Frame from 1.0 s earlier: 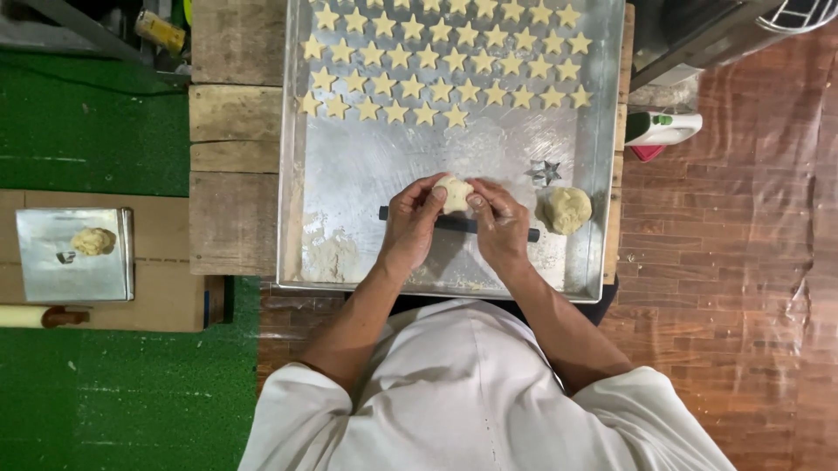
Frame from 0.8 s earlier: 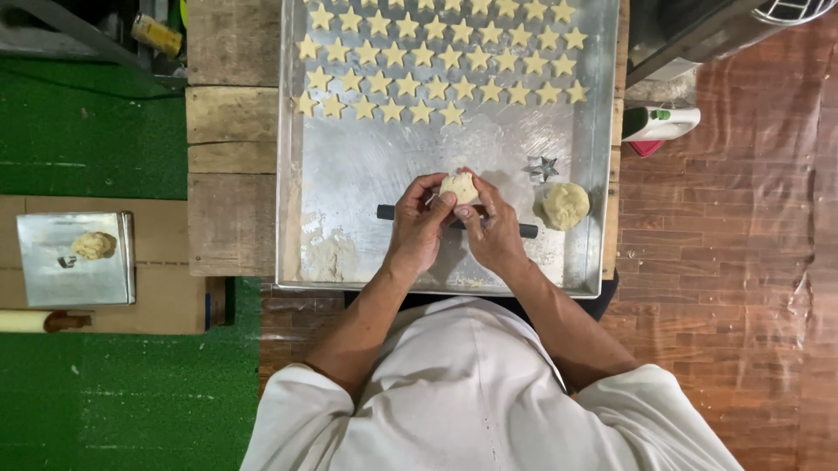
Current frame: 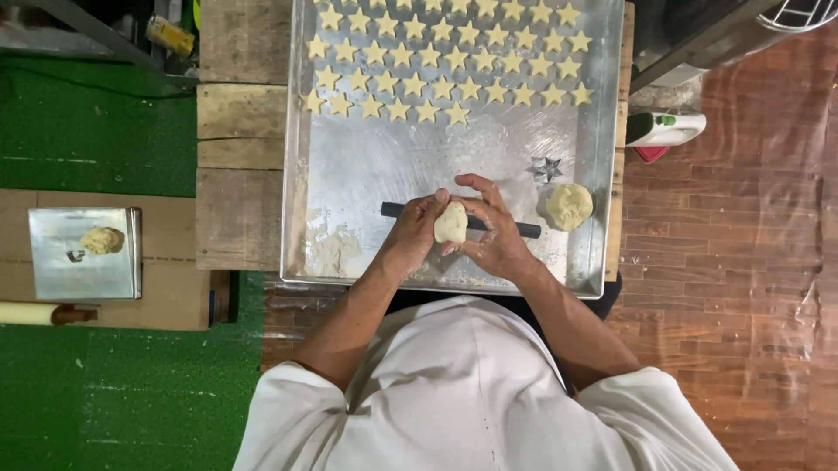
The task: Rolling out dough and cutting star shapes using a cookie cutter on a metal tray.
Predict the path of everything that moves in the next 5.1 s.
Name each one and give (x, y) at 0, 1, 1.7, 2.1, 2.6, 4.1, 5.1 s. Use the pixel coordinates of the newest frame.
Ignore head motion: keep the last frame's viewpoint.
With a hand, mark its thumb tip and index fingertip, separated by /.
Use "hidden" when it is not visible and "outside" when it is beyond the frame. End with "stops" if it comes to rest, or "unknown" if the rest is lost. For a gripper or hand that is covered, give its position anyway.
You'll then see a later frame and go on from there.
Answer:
small piece of pale dough: (450, 222) (461, 211) (459, 201) (453, 207) (410, 206) (455, 194) (455, 194)
thin dark grey rolling pin: (461, 220) (461, 220) (461, 220) (461, 220) (464, 220) (459, 203) (455, 191)
left hand: (444, 188)/(456, 226) (458, 184)/(455, 198) (446, 192)/(449, 178) (467, 215)/(466, 196) (419, 184)/(428, 205) (422, 188)/(403, 200) (410, 173)/(410, 164)
right hand: (439, 248)/(448, 200) (456, 231)/(467, 191) (471, 210)/(470, 197) (461, 212)/(471, 211) (475, 233)/(476, 214) (483, 190)/(488, 193) (482, 163)/(472, 117)

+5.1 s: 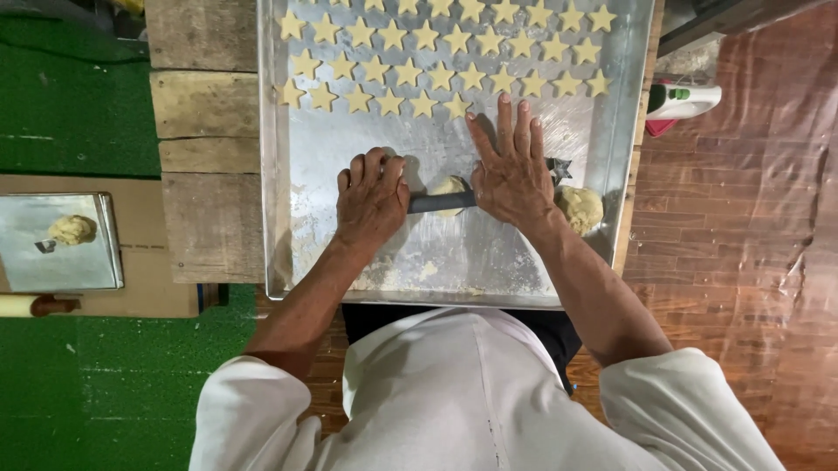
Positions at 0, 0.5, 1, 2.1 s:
thin dark grey rolling pin: (452, 201) (449, 184) (451, 168) (452, 210)
left hand: (402, 182)/(401, 170) (399, 162)/(396, 150) (400, 135)/(391, 122) (417, 201)/(413, 163)
right hand: (482, 170)/(471, 117) (482, 132)/(478, 77) (481, 111)/(483, 58) (480, 170)/(485, 128)

